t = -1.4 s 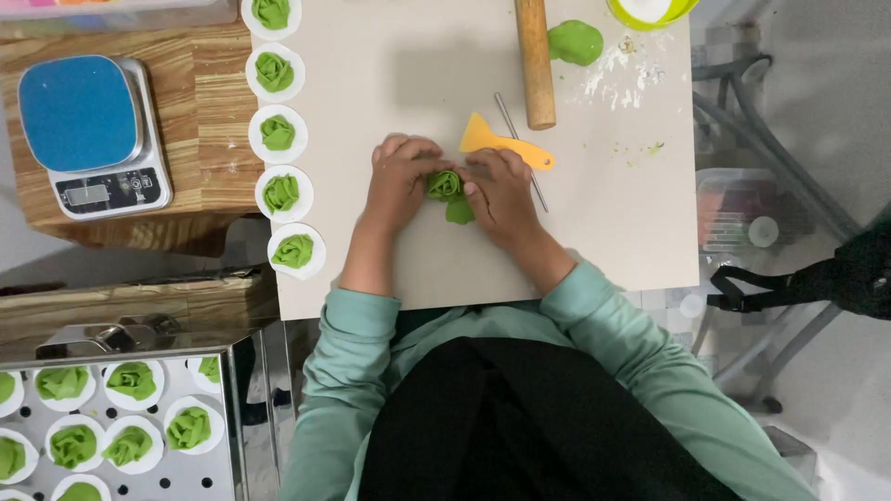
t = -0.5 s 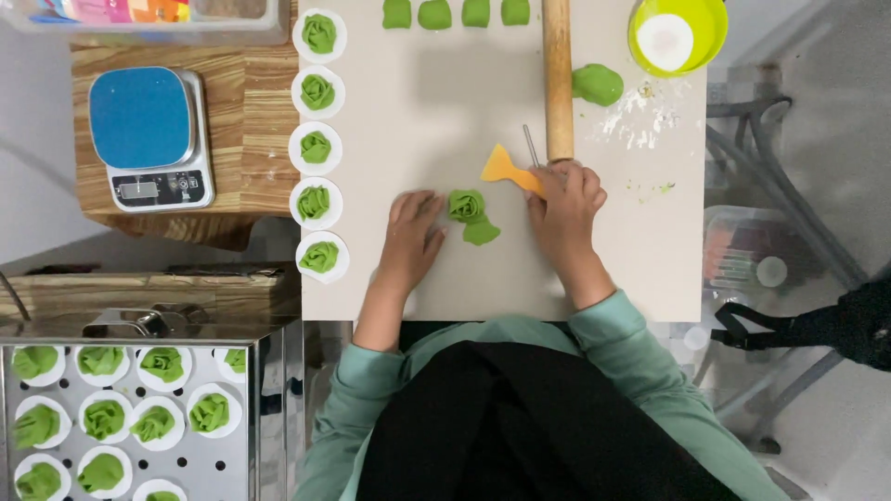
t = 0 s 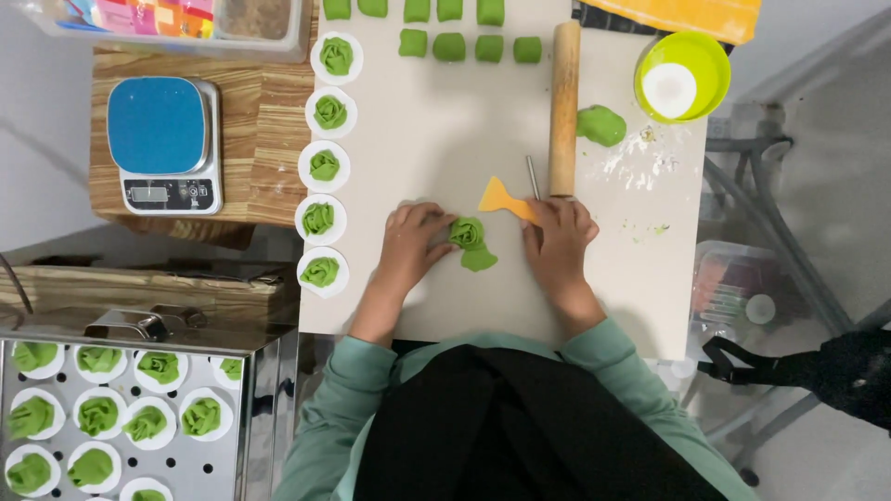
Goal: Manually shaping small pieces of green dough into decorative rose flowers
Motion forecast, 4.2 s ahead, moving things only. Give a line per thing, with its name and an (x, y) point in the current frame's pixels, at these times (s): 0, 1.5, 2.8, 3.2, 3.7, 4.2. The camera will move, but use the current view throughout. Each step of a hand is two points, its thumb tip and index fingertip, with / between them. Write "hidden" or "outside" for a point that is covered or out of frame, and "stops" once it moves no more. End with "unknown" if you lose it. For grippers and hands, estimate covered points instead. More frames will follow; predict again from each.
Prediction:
orange plastic scraper: (517, 206) (527, 215) (504, 283) (558, 258) (557, 270) (557, 270)
left hand: (450, 246)/(453, 219) (470, 295)/(465, 264) (472, 276)/(471, 261) (471, 266)/(469, 261) (473, 265)/(469, 261) (464, 266)/(464, 259)
right hand: (525, 222)/(529, 204) (527, 233)/(531, 215) (513, 284)/(499, 270) (561, 278)/(561, 250) (480, 268)/(480, 248) (479, 257)/(481, 254)

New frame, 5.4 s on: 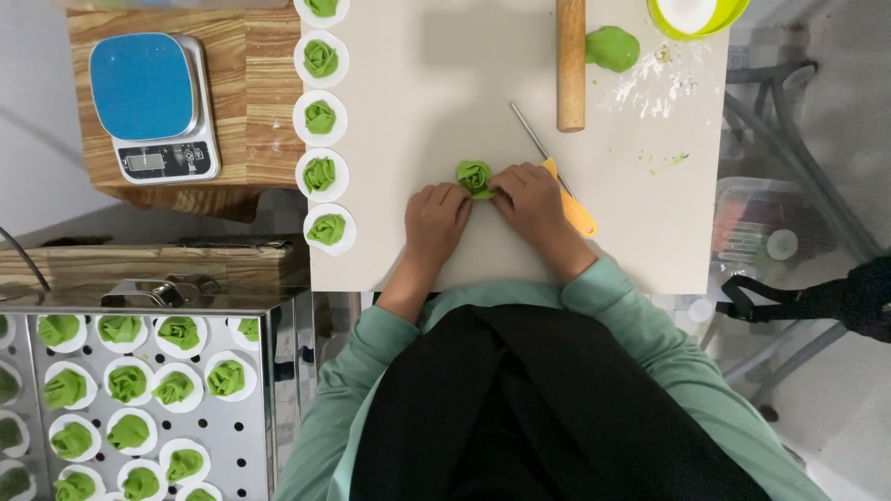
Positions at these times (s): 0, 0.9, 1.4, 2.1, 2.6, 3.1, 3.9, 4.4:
left hand: (466, 197)/(464, 197) (467, 196)/(460, 194) (468, 194)/(468, 194) (461, 194)/(458, 189) stops

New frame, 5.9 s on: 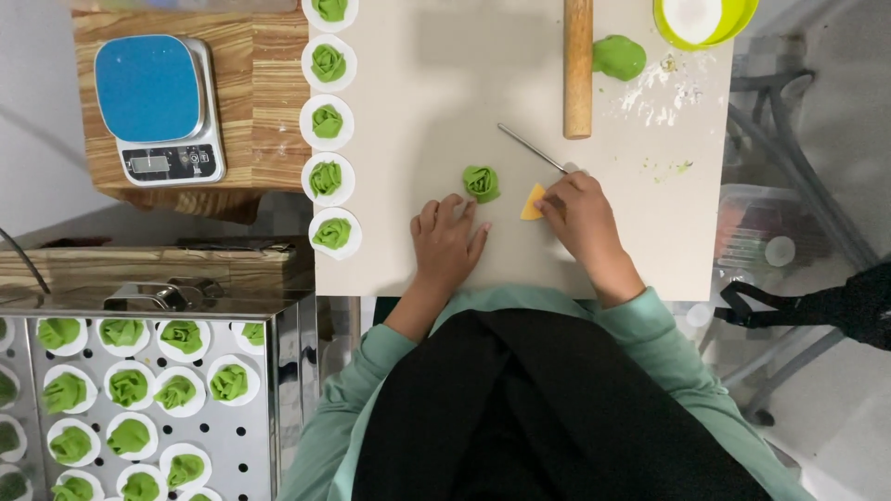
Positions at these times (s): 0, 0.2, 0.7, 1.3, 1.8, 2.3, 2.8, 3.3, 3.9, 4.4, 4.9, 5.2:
green dough rose: (480, 182) (480, 182) (480, 182) (480, 182) (480, 182) (480, 180) (476, 179) (465, 174) (479, 197) (466, 191) (460, 183) (461, 185)
orange plastic scraper: (537, 205) (540, 208) (557, 222) (560, 214) (536, 208) (508, 196) (491, 193) (492, 198) (512, 219) (537, 213) (557, 223) (557, 223)
left hand: (488, 224)/(472, 206) (493, 226)/(474, 201) (476, 216)/(448, 192) (484, 206)/(461, 165) (481, 201)/(471, 164) (481, 201)/(472, 167) (480, 203)/(469, 168) (488, 205)/(451, 146) (443, 189)/(486, 178) (429, 183)/(468, 169) (398, 175)/(454, 156) (399, 173)/(457, 159)
right hand: (542, 204)/(546, 198) (534, 208)/(540, 199) (553, 230)/(560, 198) (560, 229)/(567, 218) (551, 219)/(546, 206) (524, 206)/(519, 205) (497, 190)/(501, 188) (490, 197)/(485, 185) (514, 214)/(500, 202) (548, 214)/(537, 205) (595, 165)/(588, 145) outside

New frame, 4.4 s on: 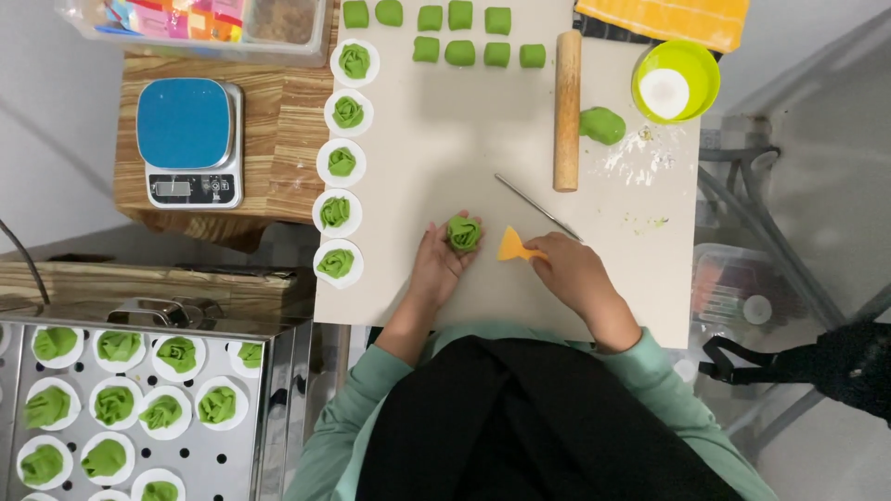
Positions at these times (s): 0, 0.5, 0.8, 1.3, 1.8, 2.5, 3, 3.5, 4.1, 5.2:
green dough rose: (464, 232) (458, 225) (459, 226) (462, 227) (462, 230) (418, 233) (450, 234) (460, 235) (452, 224) (448, 220)
round white paper liner: hidden hidden hidden hidden (669, 90) (473, 232) (456, 223) stops
left hand: (430, 223)/(466, 213) (402, 214)/(454, 201) (404, 212)/(457, 203) (402, 210)/(461, 201) (409, 214)/(462, 205) (435, 248)/(413, 211) (457, 248)/(442, 210) (465, 242)/(457, 223) (461, 237)/(449, 213) (447, 265)/(443, 241)
right hand: (537, 257)/(527, 248) (579, 216)/(574, 198) (664, 63)/(676, 50) (653, 85)/(675, 50) (685, 83)/(692, 65) (478, 222)/(476, 201) (471, 236)/(463, 217) (483, 237)/(475, 227) (484, 234)/(477, 228) (475, 252)/(460, 243)

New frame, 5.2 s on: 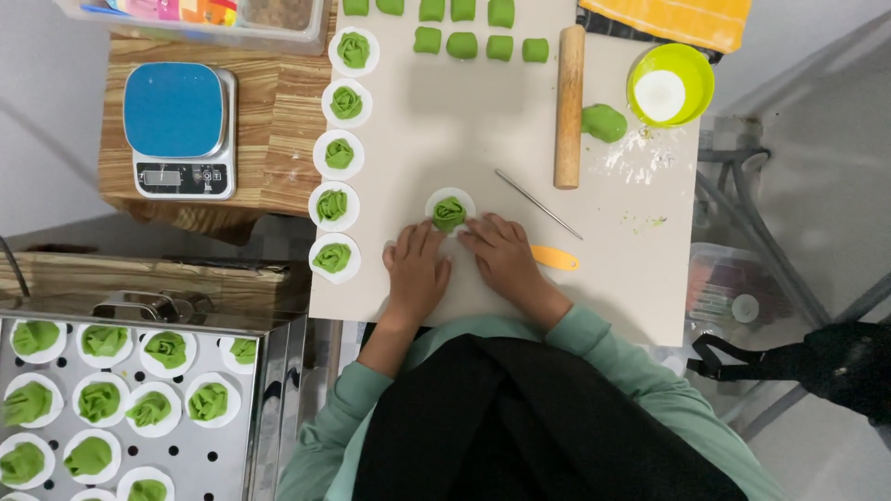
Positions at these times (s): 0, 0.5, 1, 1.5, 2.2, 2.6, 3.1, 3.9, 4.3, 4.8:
green dough rose: (448, 213) (438, 202) (419, 192) (419, 192) (419, 192) (420, 170) (409, 68) (403, 55) stops
round white paper liner: (450, 212) (439, 199) (421, 190) (421, 190) (421, 190) (420, 168) (409, 68) (405, 55) stops
small green dough piece: (427, 40) (427, 40) (423, 35) (423, 29) (438, 38) (448, 43) (463, 62) (459, 70) (452, 136) (447, 224)
left hand: (446, 258)/(444, 234) (452, 254)/(430, 223) (445, 237)/(415, 214) (443, 232)/(413, 207) (442, 233)/(415, 210) (459, 232)/(439, 192) (471, 149)/(432, 88) (459, 135)/(422, 95) (453, 186)/(429, 154) (458, 224)/(464, 216)
right hand: (476, 246)/(460, 236) (469, 228)/(455, 223) (432, 81)/(415, 45) (430, 42)/(417, 36) (434, 19)/(428, 11) (447, 53)/(447, 43) (456, 69)/(464, 57) (448, 77)/(457, 58) (446, 144)/(454, 119) (471, 237)/(469, 204)

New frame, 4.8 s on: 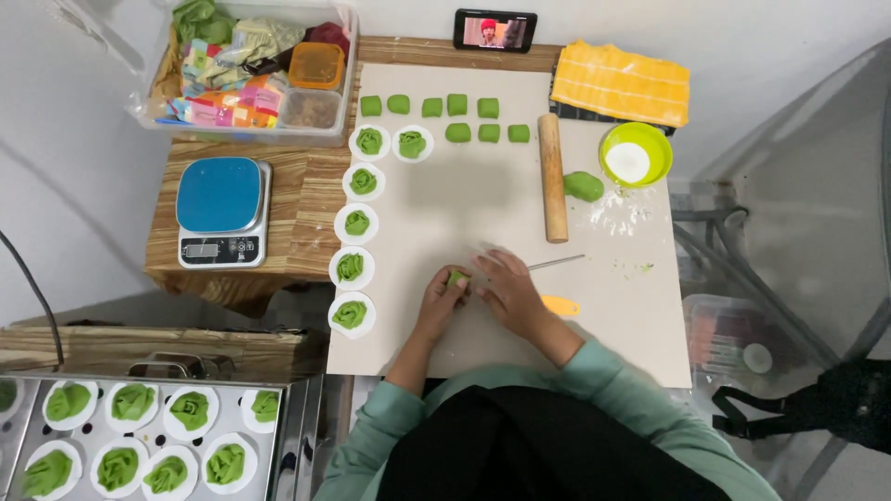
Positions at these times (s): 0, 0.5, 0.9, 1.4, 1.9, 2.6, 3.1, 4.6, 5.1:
orange plastic scraper: (551, 303) (561, 286) (604, 284) (580, 270) stops
thin metal rod: (543, 264) (551, 258) (568, 248) stops
small green dough piece: (455, 277) (449, 286) (453, 290) (445, 285) (466, 293) (462, 299) (447, 289) hidden (448, 301)
left hand: (464, 278)/(470, 272) (458, 280)/(462, 285) (457, 280)/(466, 292) (450, 277)/(461, 290) (461, 282)/(469, 307) (447, 280)/(465, 305) (461, 282)/(464, 286) (450, 284)/(457, 315) (465, 287)/(469, 293)
right hand: (477, 287)/(473, 258) (525, 278)/(523, 254) (548, 253)/(547, 253) (459, 288)/(454, 268) (463, 308)/(448, 278) (455, 298)/(451, 289) (482, 290)/(475, 250) (493, 274)/(480, 248) (485, 269)/(481, 249)

